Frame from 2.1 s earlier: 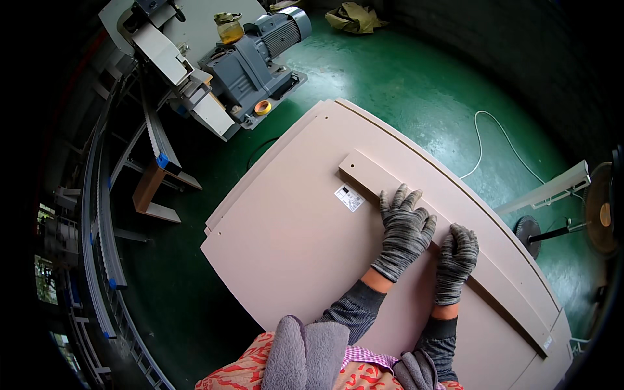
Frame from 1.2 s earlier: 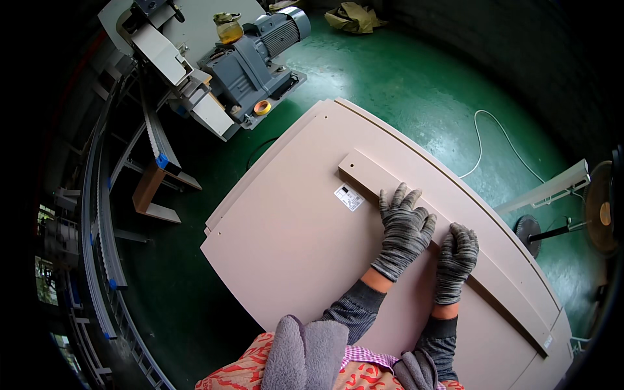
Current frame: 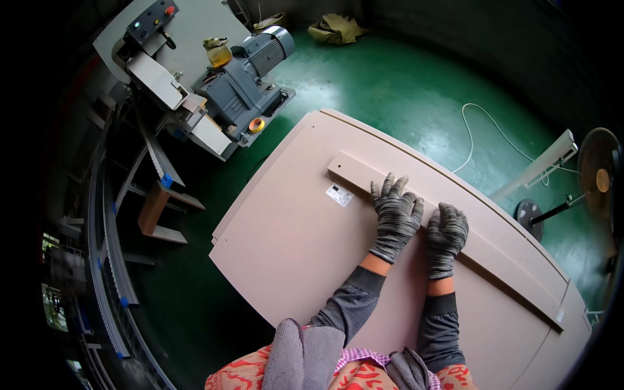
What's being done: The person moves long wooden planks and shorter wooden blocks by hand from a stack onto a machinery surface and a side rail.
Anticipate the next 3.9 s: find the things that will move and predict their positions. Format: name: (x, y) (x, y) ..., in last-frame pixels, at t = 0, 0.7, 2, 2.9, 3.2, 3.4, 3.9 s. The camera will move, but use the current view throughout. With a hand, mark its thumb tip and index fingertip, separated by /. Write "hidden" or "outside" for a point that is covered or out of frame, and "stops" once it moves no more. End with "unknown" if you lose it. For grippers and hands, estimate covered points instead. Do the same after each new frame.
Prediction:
long narrow beige plank: hidden (171, 123) (231, 132) (283, 144) (296, 149) (303, 152) (327, 162)
left hand: (419, 204)/(412, 200) (297, 261)/(277, 234) (284, 156)/(289, 139) (250, 141)/(261, 113) (243, 136)/(252, 109) stops
right hand: (438, 212)/(443, 206) (406, 232)/(417, 219) (348, 262)/(362, 258) (328, 280)/(345, 277) (304, 293)/(324, 292) stops

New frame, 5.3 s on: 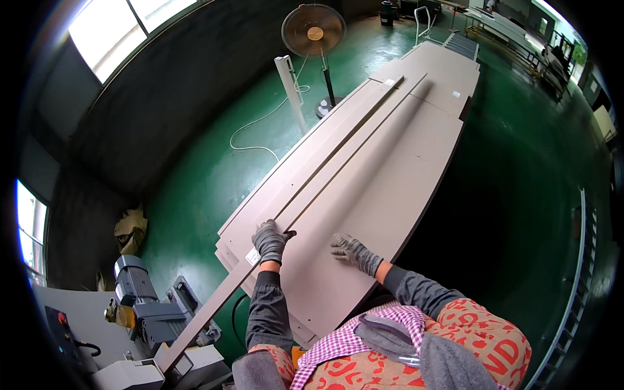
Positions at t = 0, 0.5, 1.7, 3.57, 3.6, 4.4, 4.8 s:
long narrow beige plank: (288, 216) (290, 228) (385, 161) (325, 167) (325, 167) (308, 205) (308, 205)
left hand: (296, 235)/(275, 228) (287, 278)/(265, 253) (278, 311)/(257, 305) (287, 273)/(267, 271) (289, 273)/(269, 271) (260, 294)/(236, 293) (274, 316)/(251, 318)
right hand: (335, 235)/(333, 236) (345, 183)/(336, 190) (349, 211)/(362, 187) (335, 183)/(334, 158) (336, 183)/(335, 159) (343, 223)/(343, 205) (300, 263)/(294, 252)

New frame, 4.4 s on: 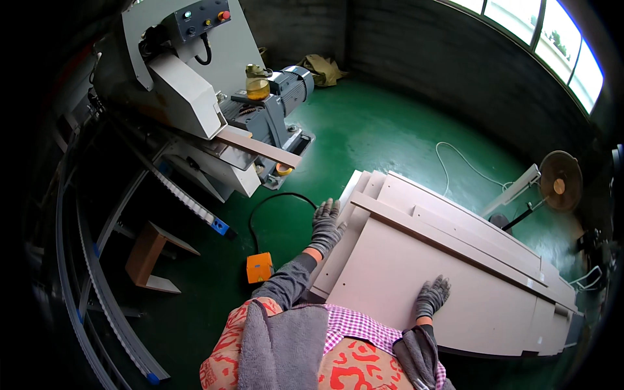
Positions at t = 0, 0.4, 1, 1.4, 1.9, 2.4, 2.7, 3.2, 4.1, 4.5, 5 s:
long narrow beige plank: (259, 147) (259, 147) (277, 164) (306, 171) (342, 183) (349, 185) (354, 187) (383, 198) (470, 236) (476, 247) (497, 274)
left hand: (345, 226)/(338, 203) (326, 246)/(318, 223) (282, 270)/(267, 252) (269, 283)/(256, 265) (274, 286)/(262, 268) (270, 291)/(256, 273) (272, 292)/(259, 275) (273, 288)/(261, 270) (261, 273)/(250, 254) (250, 268)/(238, 251) (294, 215)/(294, 186)
right hand: (428, 283)/(443, 277) (389, 258)/(394, 248) (383, 200)/(369, 201) (412, 209)/(401, 203) (428, 217)/(420, 207) (410, 207)/(403, 200) (404, 202)/(399, 197) (384, 193)/(375, 191) (455, 226)/(444, 222) (429, 221)/(425, 216) (460, 244)/(453, 243)

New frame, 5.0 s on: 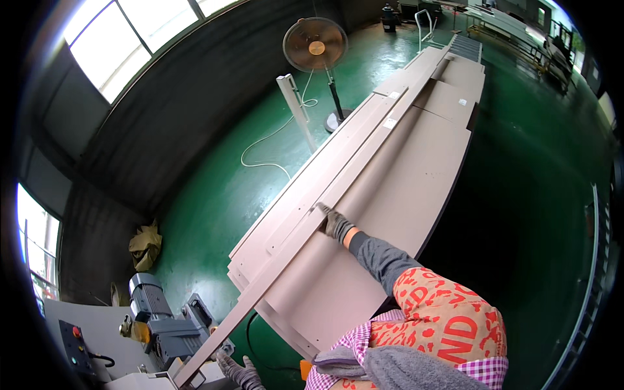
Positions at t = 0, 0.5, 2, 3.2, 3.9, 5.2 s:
long narrow beige plank: (349, 175) (360, 165) (332, 187) (313, 203) stops
short beige block with label: hidden hidden hidden hidden (181, 381) (260, 348)
left hand: (247, 366)/(220, 360) (241, 355)/(225, 338) (278, 287)/(254, 278) (261, 289)/(245, 283) (229, 349)/(207, 352) (323, 306)/(304, 292)
right hand: (312, 206)/(310, 211) (333, 187)/(331, 190) (387, 251)/(380, 250) (386, 238)/(383, 236) (338, 264)/(334, 265) (319, 289)/(315, 292)

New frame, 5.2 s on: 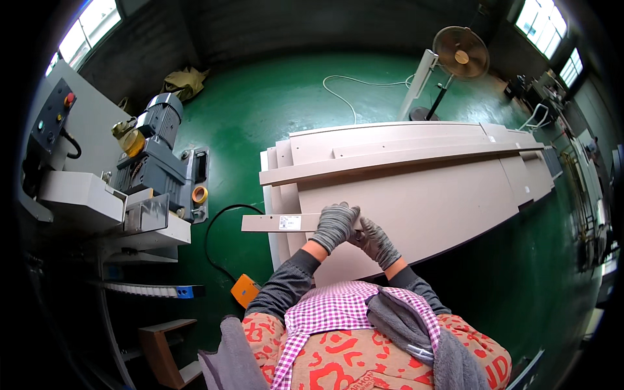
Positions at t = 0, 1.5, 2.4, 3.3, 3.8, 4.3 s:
short beige block with label: (297, 223) (384, 180) stops
short beige block with label and holes: hidden hidden hidden (140, 198) (147, 214) (294, 223)
left hand: (357, 234)/(350, 210) (342, 249)/(332, 230) (192, 221)/(173, 211) (166, 199)/(143, 186) (177, 197)/(167, 191) (344, 228)/(335, 207)
right hand: (366, 218)/(353, 219) (351, 200)/(365, 180) (341, 230)/(341, 211) (342, 234)/(342, 214) (332, 234)/(333, 214) (354, 213)/(342, 217)

